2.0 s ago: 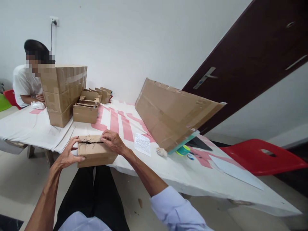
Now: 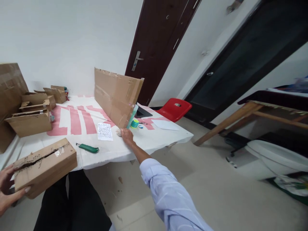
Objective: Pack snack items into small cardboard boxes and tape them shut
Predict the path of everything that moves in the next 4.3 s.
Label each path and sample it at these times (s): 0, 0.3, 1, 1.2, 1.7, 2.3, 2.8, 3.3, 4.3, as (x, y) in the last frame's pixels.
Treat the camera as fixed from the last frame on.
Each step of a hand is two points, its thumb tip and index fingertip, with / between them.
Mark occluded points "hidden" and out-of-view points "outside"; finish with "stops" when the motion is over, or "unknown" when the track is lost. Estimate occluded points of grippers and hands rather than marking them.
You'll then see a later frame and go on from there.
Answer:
small brown cardboard box: hidden (47, 168) (53, 168) (54, 169) (51, 166) (52, 166) (55, 167) stops
green utility knife: (88, 148) (88, 148) (88, 148) (88, 148) (88, 148) (88, 148) (89, 152) (73, 146) (85, 150)
right hand: (121, 130)/(120, 132) (120, 132)/(120, 133) (109, 133)/(108, 132) (93, 144)/(92, 143) (112, 137)/(110, 135) (105, 141)/(104, 139) (91, 154)/(92, 154) (75, 146)/(76, 146) (86, 144)/(85, 141)

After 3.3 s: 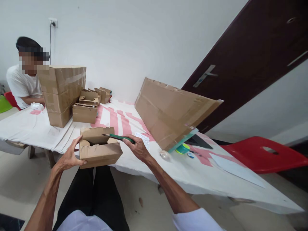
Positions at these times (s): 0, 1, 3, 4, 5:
small brown cardboard box: (100, 149) (99, 148) (99, 151) (98, 142) (96, 142)
green utility knife: (121, 138) (124, 146) (128, 148) stops
colorful printed snack packet: hidden hidden hidden (103, 135) (97, 127)
left hand: (87, 160)/(83, 135) (86, 156)/(88, 142) (83, 159)/(83, 138) (88, 148)/(84, 127) (89, 121)/(87, 126)

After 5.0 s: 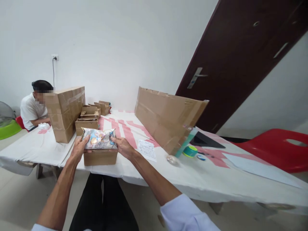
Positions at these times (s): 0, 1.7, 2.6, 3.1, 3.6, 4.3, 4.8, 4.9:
small brown cardboard box: (101, 155) (101, 155) (111, 151) (108, 151) (111, 154) (111, 160) (110, 155) (109, 155)
colorful printed snack packet: (99, 139) (122, 138) (121, 130) (106, 131) (95, 131) (93, 125) (96, 122) (96, 122)
left hand: (92, 135)/(91, 139) (87, 135)/(87, 135) (96, 159)/(97, 146) (94, 143)/(93, 143) (98, 141)/(96, 140) (95, 131)/(93, 131) (97, 133)/(96, 131) (94, 138)/(93, 134)
right hand: (109, 137)/(108, 140) (126, 145)/(121, 143) (125, 135)/(126, 135) unknown

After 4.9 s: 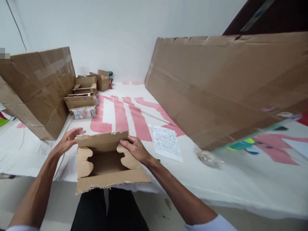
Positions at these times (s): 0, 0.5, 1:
small brown cardboard box: (108, 162) (99, 158) (99, 162)
left hand: (83, 138)/(84, 130) (81, 184)/(75, 141) (78, 187)/(76, 142)
right hand: (118, 141)/(117, 142) (112, 141)/(112, 142) (112, 135)/(111, 136)

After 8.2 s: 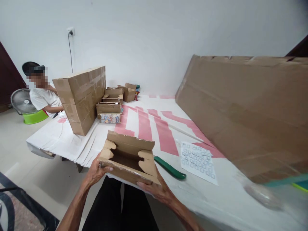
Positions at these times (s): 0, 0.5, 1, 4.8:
small brown cardboard box: (129, 160) (125, 156) (124, 162) (116, 173)
left hand: (112, 167)/(111, 162) (110, 166)/(104, 156) (111, 173)/(103, 161) unknown

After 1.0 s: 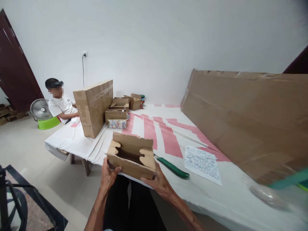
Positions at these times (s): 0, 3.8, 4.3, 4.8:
small brown cardboard box: (131, 158) (125, 166) (123, 170) (118, 167)
right hand: (142, 176)/(149, 156) (141, 192)/(142, 168) (142, 195)/(140, 169) (142, 184)/(144, 167)

